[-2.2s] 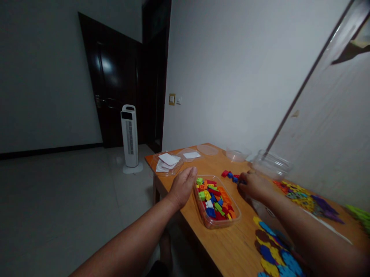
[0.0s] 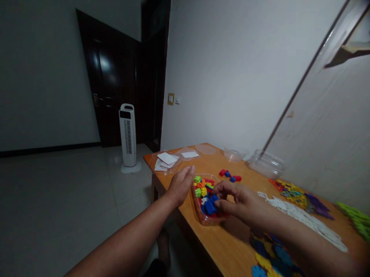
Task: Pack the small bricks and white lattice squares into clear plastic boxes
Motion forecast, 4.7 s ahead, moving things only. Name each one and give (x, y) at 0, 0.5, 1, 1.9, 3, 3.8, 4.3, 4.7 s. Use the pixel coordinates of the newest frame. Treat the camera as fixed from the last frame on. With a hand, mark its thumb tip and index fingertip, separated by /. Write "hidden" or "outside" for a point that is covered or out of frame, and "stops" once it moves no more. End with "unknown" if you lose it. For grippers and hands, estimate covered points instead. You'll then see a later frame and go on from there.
blue rectangular brick: (217, 203) (222, 212) (222, 212) (222, 212) (222, 212) (222, 212) (220, 208) hidden
small blue square brick: (232, 179) (232, 179) (232, 179) (206, 180) (206, 180) (206, 180) (204, 179) (211, 160)
chunky red brick: (223, 172) (223, 172) (223, 172) (222, 173) (214, 184) (214, 184) (212, 182) hidden
right hand: (219, 204)/(214, 197) (232, 194)/(227, 190) (236, 182)/(233, 177) (226, 175)/(222, 168) (235, 173)/(233, 170) (220, 178)/(220, 181) (224, 196)/(217, 193) (230, 196)/(223, 191)

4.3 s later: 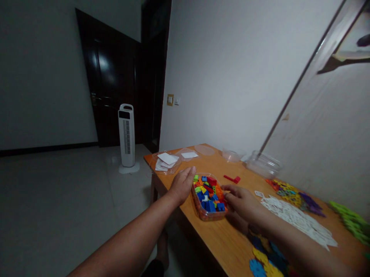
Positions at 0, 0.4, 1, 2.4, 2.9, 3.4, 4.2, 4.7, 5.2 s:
clear plastic box of colorful bricks: (210, 197) (215, 196) (218, 196) stops
small blue square brick: (204, 179) (211, 160) (211, 160) (211, 160) (211, 160) (210, 161) hidden hidden hidden
long thin red brick: (229, 178) (229, 178) (229, 178) (229, 178) (229, 178) (229, 178) (229, 178) (229, 172) (224, 183)
right hand: (224, 196)/(217, 193) (229, 195)/(222, 191) (232, 196)/(228, 193) (223, 182)/(224, 185) (225, 175)/(225, 180) (211, 165)/(207, 160) (225, 171)/(225, 173) (229, 172)/(228, 175) (241, 187)/(239, 186)

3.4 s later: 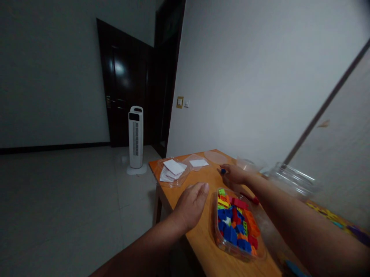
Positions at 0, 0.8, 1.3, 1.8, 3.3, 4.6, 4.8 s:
clear plastic box of colorful bricks: (237, 225) (237, 225) (237, 225) (237, 225) (253, 245) outside outside
long thin red brick: (247, 196) (247, 196) (248, 189) (239, 201) hidden hidden hidden
small red brick: (256, 201) (256, 201) (256, 201) (263, 201) (263, 230) hidden hidden
left hand: (208, 186)/(211, 195) (210, 187)/(210, 197) (210, 187)/(209, 198) (210, 187)/(209, 198) (215, 194)/(216, 190) (219, 208)/(218, 209) (218, 209)/(218, 210)
right hand: (224, 177)/(218, 170) (242, 187)/(242, 189) (249, 191)/(247, 194) (263, 209)/(260, 207) (288, 268)/(277, 254) (285, 252)/(279, 232) (284, 250)/(277, 231)

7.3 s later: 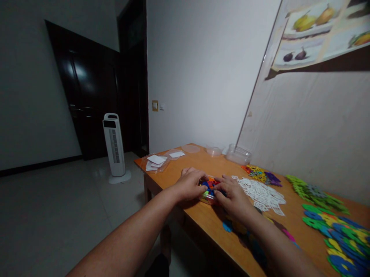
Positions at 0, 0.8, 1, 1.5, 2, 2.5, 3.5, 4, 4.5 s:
blue brick block: (209, 188) (217, 185) (217, 186) (217, 188) (219, 181) (221, 184) (215, 187) hidden hidden
left hand: (205, 188)/(207, 182) (213, 190)/(218, 179) (214, 191)/(217, 182) (215, 192)/(217, 184) (208, 181)/(213, 174) (209, 186)/(203, 187) (213, 185)/(212, 185) (200, 178)/(204, 178) (193, 179)/(199, 177)
right hand: (217, 192)/(213, 193) (223, 183)/(219, 185) (224, 184)/(220, 185) (223, 186)/(220, 188) (221, 183)/(219, 180) (222, 184)/(221, 183) (216, 187)/(215, 187) (223, 188)/(220, 188) (216, 190)/(215, 193)

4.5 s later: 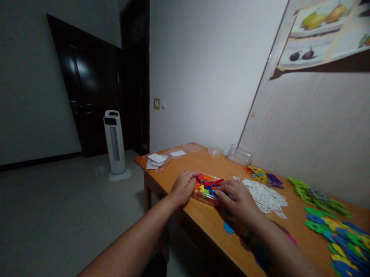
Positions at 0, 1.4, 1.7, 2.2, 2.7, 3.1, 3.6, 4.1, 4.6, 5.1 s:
left hand: (194, 179)/(200, 176) (192, 174)/(195, 174) (193, 175)/(197, 175) (194, 173)/(197, 175) (200, 177)/(196, 177) (199, 174)/(199, 173) (198, 176)/(201, 173) (201, 178)/(204, 177) (199, 175)/(200, 175) (198, 172)/(200, 173)
right hand: (218, 191)/(217, 193) (230, 184)/(225, 180) (228, 187)/(222, 185) (225, 184)/(223, 187) (228, 183)/(222, 180) (227, 183)/(223, 179) (228, 183)/(225, 177) (228, 186)/(223, 186) (228, 186)/(223, 184) (228, 185)/(222, 183)

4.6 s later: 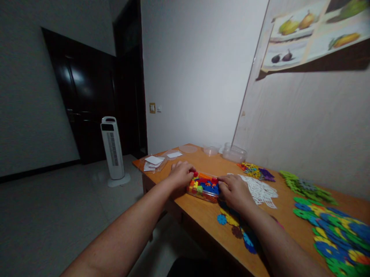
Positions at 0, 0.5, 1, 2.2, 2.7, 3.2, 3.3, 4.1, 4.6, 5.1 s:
left hand: (194, 174)/(195, 174) (193, 171)/(195, 172) (193, 174)/(197, 171) (202, 177)/(202, 170) (196, 175)/(195, 170) (192, 177)/(199, 174) (192, 176)/(198, 174) (196, 177)/(202, 173) (202, 178)/(207, 173) (208, 182)/(207, 173)
right hand: (221, 182)/(217, 181) (221, 182)/(216, 180) (219, 180)/(215, 174) (203, 176)/(202, 175) (209, 176)/(208, 175) (208, 182)/(202, 175) (206, 183)/(200, 177) (220, 183)/(214, 182) (218, 179)/(217, 181) (210, 182)/(209, 175)

